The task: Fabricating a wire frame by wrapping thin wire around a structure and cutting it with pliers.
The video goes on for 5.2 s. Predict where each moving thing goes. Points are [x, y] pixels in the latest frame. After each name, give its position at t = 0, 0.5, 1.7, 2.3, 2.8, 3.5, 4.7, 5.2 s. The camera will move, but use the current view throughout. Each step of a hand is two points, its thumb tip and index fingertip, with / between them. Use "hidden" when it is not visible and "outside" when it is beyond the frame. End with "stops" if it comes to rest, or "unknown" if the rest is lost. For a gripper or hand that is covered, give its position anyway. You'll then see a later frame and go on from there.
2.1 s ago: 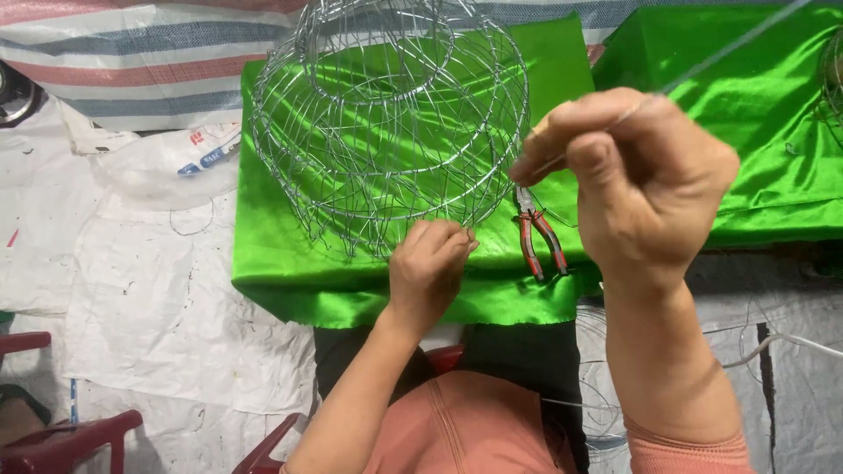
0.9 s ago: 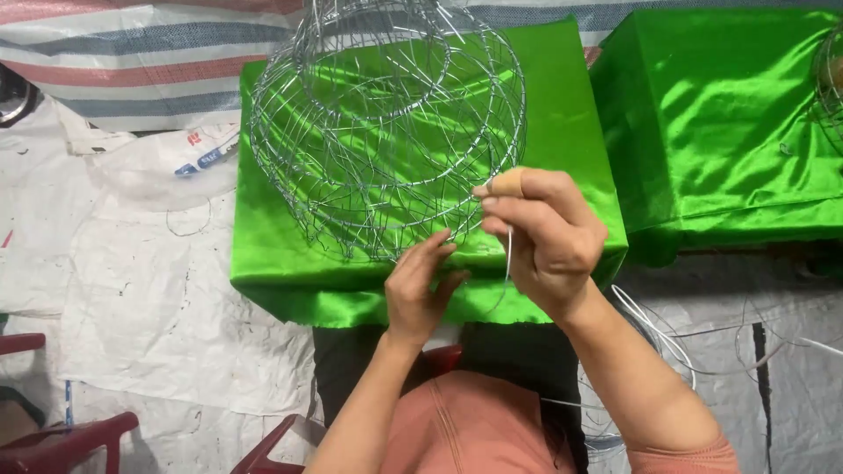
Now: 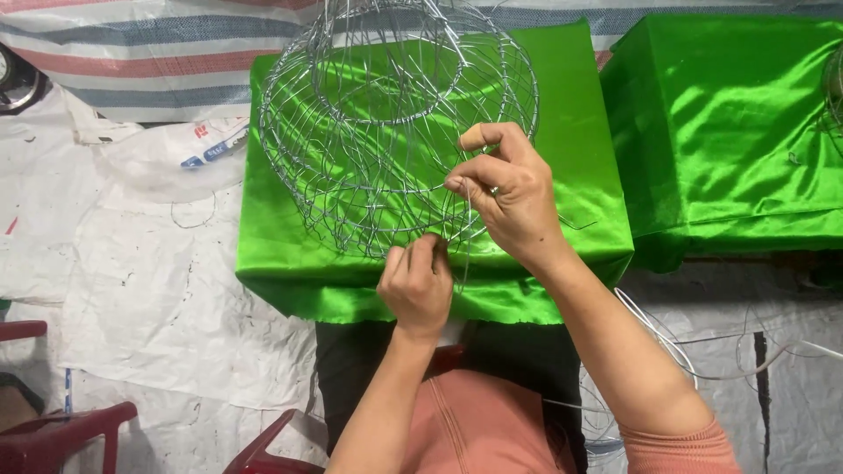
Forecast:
long thin wire strand: [468, 217] [468, 240] [437, 275] [439, 278] [438, 283] [433, 249] [432, 249] [439, 239]
left hand: [440, 238]/[437, 240] [422, 277]/[417, 258] [422, 326]/[428, 309] [416, 339]/[428, 323] [447, 336]/[433, 313] [450, 237]/[425, 218] [430, 263]/[430, 251] [434, 237]/[436, 240]
right hand: [450, 168]/[450, 177] [462, 202]/[463, 184] [457, 223]/[461, 222] [453, 220]/[481, 204] [451, 220]/[460, 206] [444, 219]/[452, 212] [440, 202]/[443, 210] [443, 219]/[454, 204]

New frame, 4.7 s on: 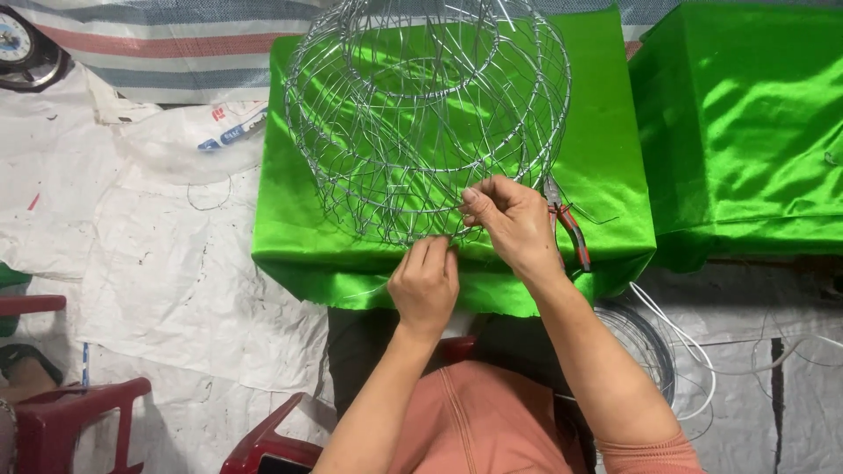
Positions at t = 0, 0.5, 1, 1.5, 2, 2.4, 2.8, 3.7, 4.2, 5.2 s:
long thin wire strand: [450, 237] [458, 227] [457, 228] [441, 244] [444, 244] [439, 272] [441, 276] [444, 269] [453, 301] [459, 206]
left hand: [447, 252]/[447, 240] [452, 225]/[455, 228] [452, 229]/[460, 234] [451, 217]/[458, 224] [441, 231]/[447, 222] [442, 279]/[431, 255] [433, 289]/[437, 284] [439, 275]/[445, 272] [447, 320]/[452, 315] [433, 162]/[432, 213]
right hand: [462, 189]/[464, 198] [464, 206]/[475, 191] [467, 213]/[472, 176] [472, 210]/[458, 182] [474, 214]/[449, 202] [444, 231]/[445, 193] [452, 218]/[457, 201] [464, 213]/[458, 193] [458, 207]/[468, 201] [450, 208]/[453, 190]

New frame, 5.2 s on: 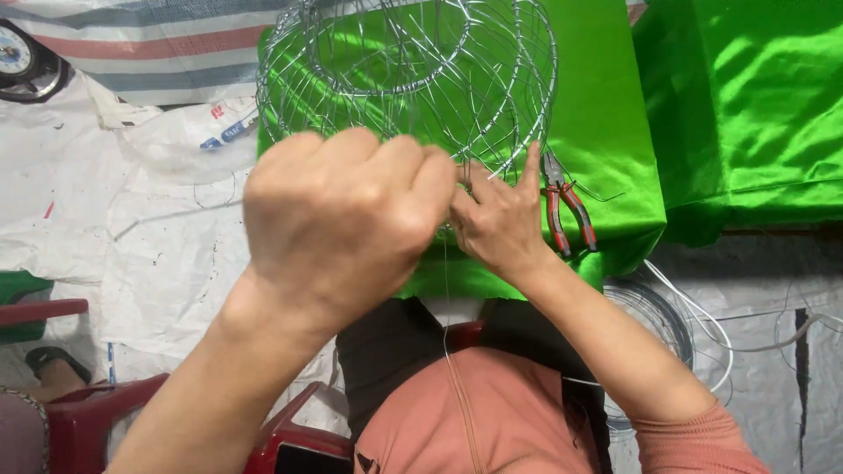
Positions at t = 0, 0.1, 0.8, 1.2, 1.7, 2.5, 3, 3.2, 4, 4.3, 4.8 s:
long thin wire strand: [428, 198] [375, 187] [417, 183] [411, 182] [409, 203] [400, 172] [443, 122] [442, 111] [434, 123] [434, 119] [439, 126]
left hand: [397, 153]/[400, 207] [456, 134]/[450, 196] [434, 222]/[434, 199] [441, 233]/[434, 208] [455, 228]/[444, 202] [432, 200]/[440, 196] [431, 203]/[442, 203] [434, 202]/[442, 201] [444, 202]/[432, 208] [443, 195]/[429, 200] [449, 191]/[430, 199]
right hand: [437, 197]/[440, 177] [457, 203]/[460, 191] [446, 203]/[455, 186] [485, 182]/[479, 178] [472, 189]/[478, 207] [448, 204]/[442, 185] [449, 184]/[461, 187] [445, 182]/[461, 176] [437, 154]/[459, 158] [438, 176]/[457, 158] [445, 171]/[460, 186]

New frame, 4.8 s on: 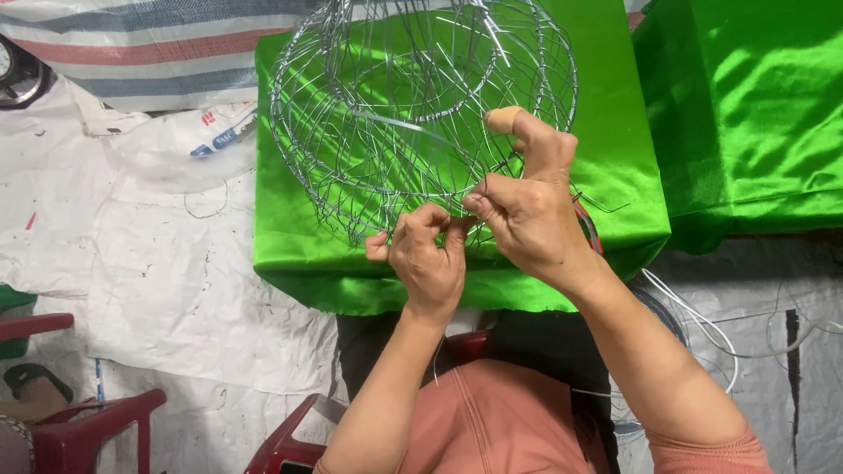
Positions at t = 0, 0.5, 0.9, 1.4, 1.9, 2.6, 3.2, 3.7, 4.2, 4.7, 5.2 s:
silver wire cage frame: [423, 121] [419, 125] [422, 123] [429, 130] [430, 121] [427, 110] [423, 114] [426, 111] [437, 94] [441, 81] [434, 86]
long thin wire strand: [454, 147] [449, 147] [442, 149] [419, 162] [427, 191] [432, 180] [492, 109] [487, 100] [486, 93] [504, 99] [471, 162]
left hand: [462, 212]/[443, 220] [469, 216]/[444, 222] [476, 219]/[444, 216] [478, 227]/[448, 227] [458, 222]/[443, 227] [473, 217]/[445, 218] [475, 220]/[448, 213] [446, 229]/[445, 192] [488, 213]/[473, 195] [486, 202]/[511, 197] [483, 227]/[504, 218]
right hand: [462, 195]/[477, 209] [471, 201]/[468, 207] [473, 199]/[461, 211] [484, 233]/[473, 212] [458, 228]/[465, 206] [470, 189]/[475, 189] [461, 194]/[471, 175] [476, 193]/[477, 193] [487, 173]/[494, 161] [540, 85]/[513, 65] [536, 151]/[468, 160]

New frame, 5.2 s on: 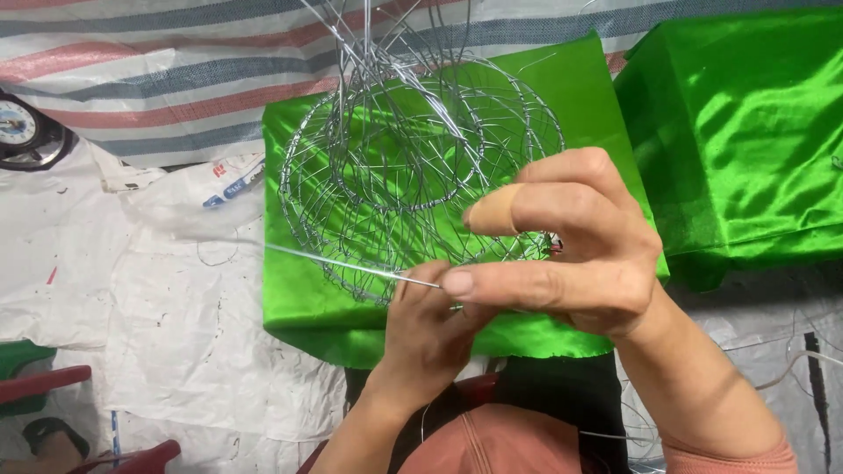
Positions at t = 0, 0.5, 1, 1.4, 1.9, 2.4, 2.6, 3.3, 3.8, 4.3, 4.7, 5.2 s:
silver wire cage frame: [421, 171] [423, 173] [427, 174] [425, 178] [427, 172] [429, 174] [429, 173] [424, 178] [413, 180] [420, 187] [420, 191] [424, 196]
long thin wire strand: [445, 287] [592, 309] [576, 316] [564, 257] [540, 233] [529, 235] [528, 236] [509, 277] [460, 301] [476, 338] [473, 342] [495, 367]
left hand: [475, 297]/[494, 291] [481, 298]/[454, 294] [458, 296]/[443, 298] [455, 288]/[453, 274] [442, 284]/[458, 285] [446, 290]/[468, 289] [443, 305]/[461, 296] [462, 321]/[467, 311] [473, 366]/[469, 360] [477, 412]/[483, 413] [514, 420]/[523, 418] [490, 431]/[489, 423]
right hand: [501, 282]/[444, 280] [597, 281]/[577, 255] [563, 301]/[578, 293] [516, 236]/[518, 232] [477, 188]/[489, 212] [470, 197]/[489, 217] [469, 193]/[489, 219] [469, 248]/[506, 181] [480, 302]/[471, 266] [468, 284]/[484, 260] [461, 287]/[480, 265] [455, 279]/[472, 280]

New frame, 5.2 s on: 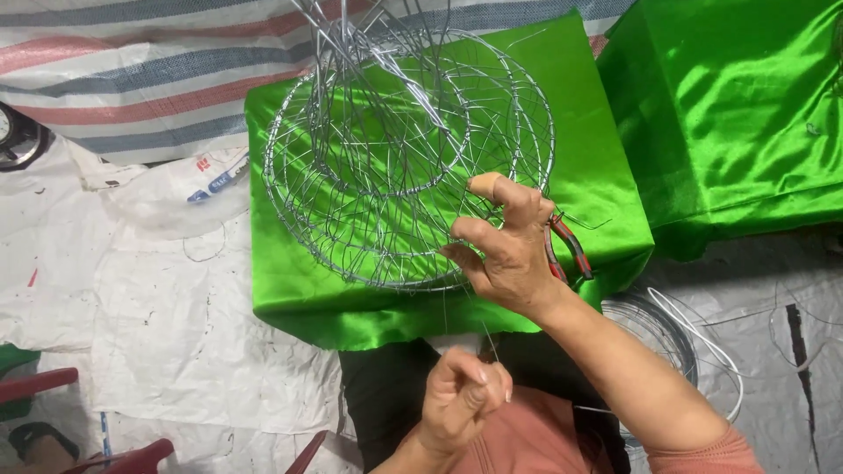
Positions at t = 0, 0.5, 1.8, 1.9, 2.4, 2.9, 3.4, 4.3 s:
silver wire cage frame: [408, 158] [407, 140] [399, 142] [397, 142] [396, 139] [398, 142] [407, 144] [396, 147]
long thin wire strand: [485, 327] [477, 305] [468, 288] [470, 291] [469, 285] [470, 252] [408, 264] [376, 194]
left hand: [482, 388]/[480, 382] [421, 281]/[410, 249] [432, 223]/[429, 236] [433, 222]/[430, 237] [438, 223]/[426, 230] [440, 252]/[448, 225] [423, 290]/[464, 305] [418, 234]/[420, 207]
right hand: [442, 242]/[459, 241] [459, 275]/[457, 253] [456, 224]/[440, 218] [451, 223]/[438, 219] [444, 220]/[431, 207] [448, 214]/[427, 217] [451, 222]/[445, 226] [431, 250]/[440, 235]

